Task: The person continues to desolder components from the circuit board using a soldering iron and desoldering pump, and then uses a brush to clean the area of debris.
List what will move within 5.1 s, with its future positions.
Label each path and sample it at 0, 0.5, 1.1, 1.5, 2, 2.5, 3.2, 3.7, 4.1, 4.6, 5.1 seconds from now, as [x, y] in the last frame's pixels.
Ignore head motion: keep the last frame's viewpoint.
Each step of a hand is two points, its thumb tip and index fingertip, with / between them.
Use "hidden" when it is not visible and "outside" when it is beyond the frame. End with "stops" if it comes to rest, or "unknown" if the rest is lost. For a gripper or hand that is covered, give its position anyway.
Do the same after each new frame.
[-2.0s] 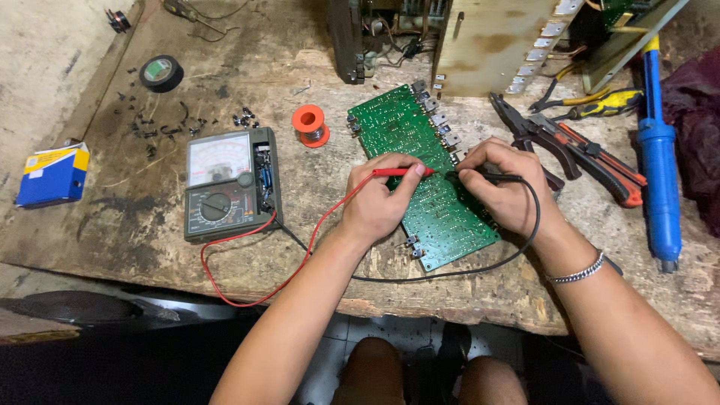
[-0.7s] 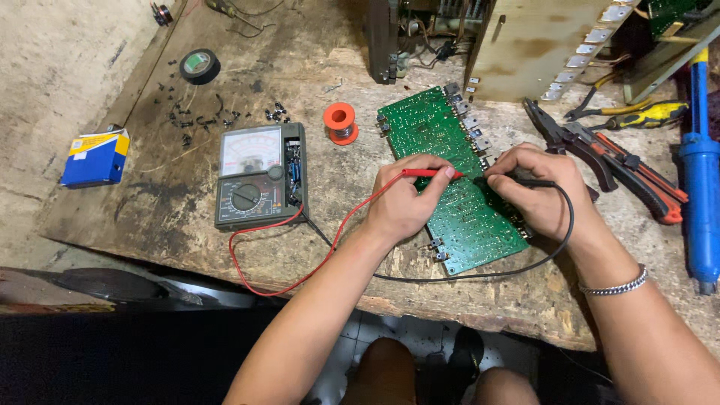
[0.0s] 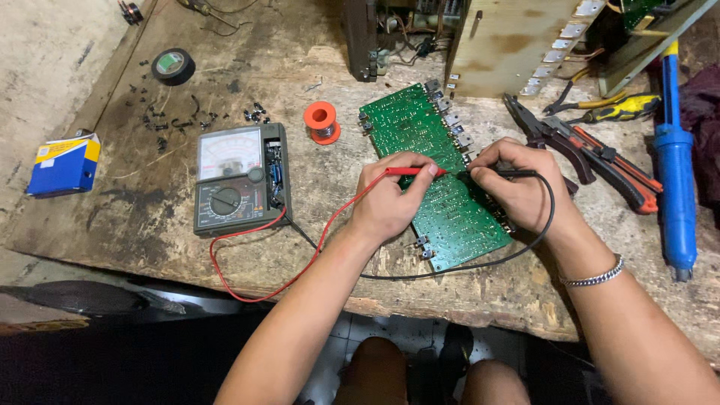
black multimeter probe: [503, 173] [505, 174] [508, 167] [493, 161] stops

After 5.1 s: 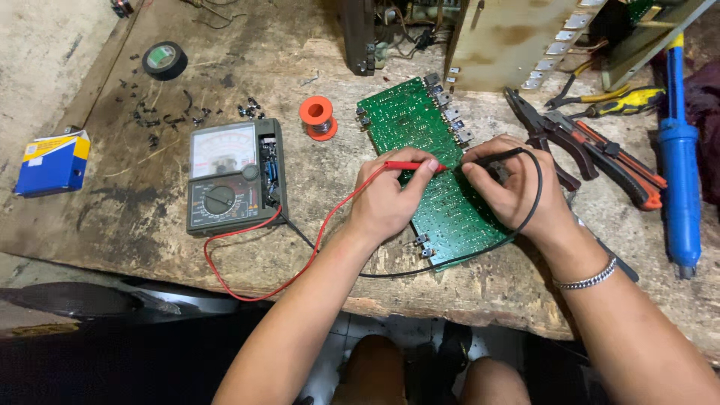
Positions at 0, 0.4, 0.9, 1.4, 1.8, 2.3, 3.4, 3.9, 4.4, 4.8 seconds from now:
red multimeter probe: [414, 165] [414, 166] [415, 164] [415, 166] [247, 166] [211, 183] [402, 166] [412, 174] stops
black multimeter probe: [492, 158] [496, 157] [495, 157] [493, 158] [492, 167] [489, 174] [504, 175] [498, 171] stops
left hand: [433, 162]/[436, 161] [433, 162]/[435, 160] [433, 163]/[435, 161] [435, 163]/[435, 163] [263, 154]/[299, 152] [224, 190]/[201, 209] [415, 150]/[430, 142] [439, 171]/[437, 165] [439, 173]/[434, 170] [438, 174]/[434, 171]
right hand: [466, 166]/[466, 160] [467, 166]/[469, 161] [466, 167]/[468, 162] [465, 168]/[468, 161] [464, 172]/[465, 167] [466, 176]/[465, 170] [475, 176]/[478, 173] [473, 171]/[472, 168] stops

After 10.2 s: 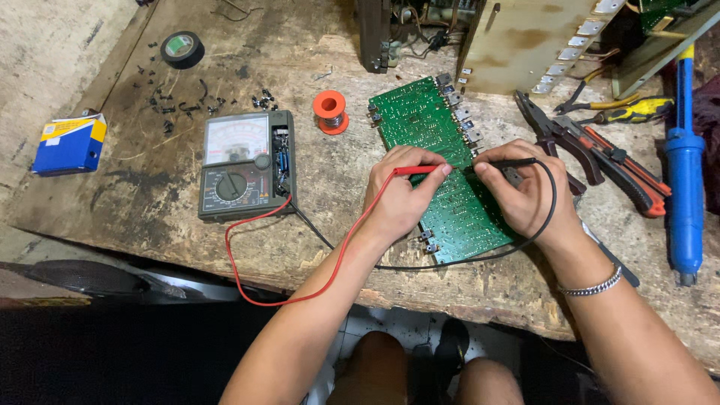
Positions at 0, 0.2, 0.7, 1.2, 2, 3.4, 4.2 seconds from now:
red multimeter probe: [423, 170] [423, 170] [422, 169] [421, 167] [393, 140] [345, 268] [413, 381]
black multimeter probe: [505, 163] [506, 163] [514, 163] [510, 162] hidden [452, 281] [452, 281]
green circuit board: [443, 172] [443, 172] [443, 172] [443, 172] [443, 172] [486, 160] [465, 173]
left hand: [445, 166]/[443, 166] [446, 168]/[444, 166] [446, 167]/[444, 164] [447, 167]/[443, 165] [419, 134]/[424, 131] [422, 277]/[433, 278] [442, 224]/[409, 176]
right hand: [477, 166]/[476, 161] [478, 168]/[477, 162] [478, 164]/[477, 160] [478, 168]/[476, 162] [470, 179]/[464, 166] [594, 275]/[588, 310] [580, 251]/[544, 223]

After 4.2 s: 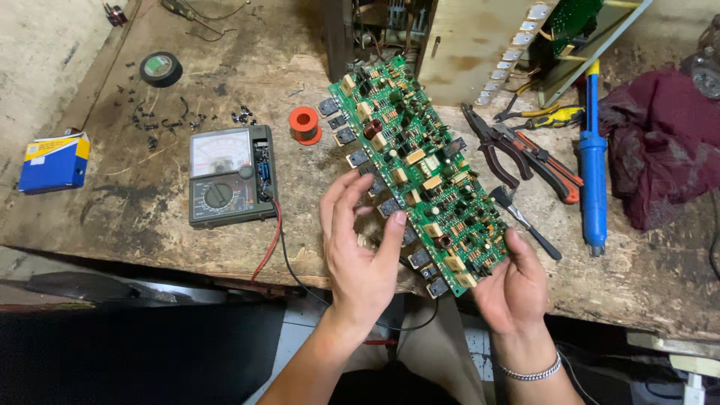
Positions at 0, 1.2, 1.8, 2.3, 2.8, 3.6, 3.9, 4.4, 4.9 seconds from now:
green circuit board: [421, 174] [419, 178] [412, 193] stops
orange solder spool: [305, 125] [305, 125] [302, 122] [329, 160] [427, 235] [418, 274] [418, 275] [378, 224] [373, 226]
orange-handled soldering iron: hidden hidden hidden hidden hidden [502, 205] [504, 206] [522, 262] [515, 269]
left hand: [398, 215]/[370, 180] [410, 213]/[422, 205] [344, 134]/[309, 108] [352, 152]/[338, 147] [453, 236]/[435, 221] [431, 259]/[432, 241] [450, 275]/[447, 274] [401, 213]/[397, 217] [396, 213]/[392, 219]
right hand: [509, 231]/[483, 211] [437, 254]/[439, 217] [536, 217]/[535, 192] unknown

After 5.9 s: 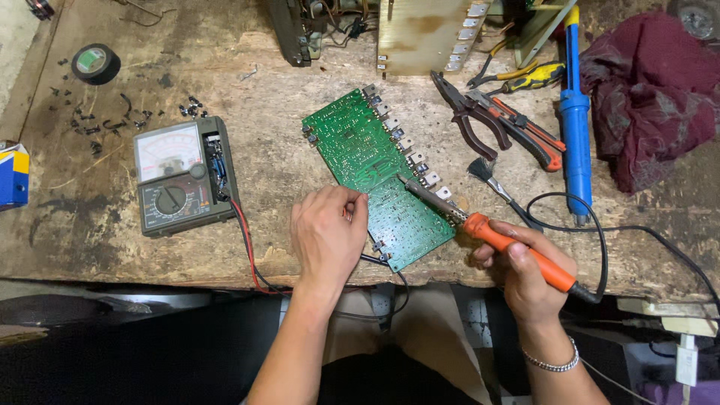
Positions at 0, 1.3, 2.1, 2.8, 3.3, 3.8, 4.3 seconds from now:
orange solder spool: [348, 213] hidden hidden hidden [265, 175] stops
left hand: [363, 199]/[360, 206] [374, 196]/[370, 202] [379, 183]/[376, 188] [322, 163]/[325, 182] [310, 192]/[309, 188] [348, 201]/[338, 205] [347, 201]/[337, 207]

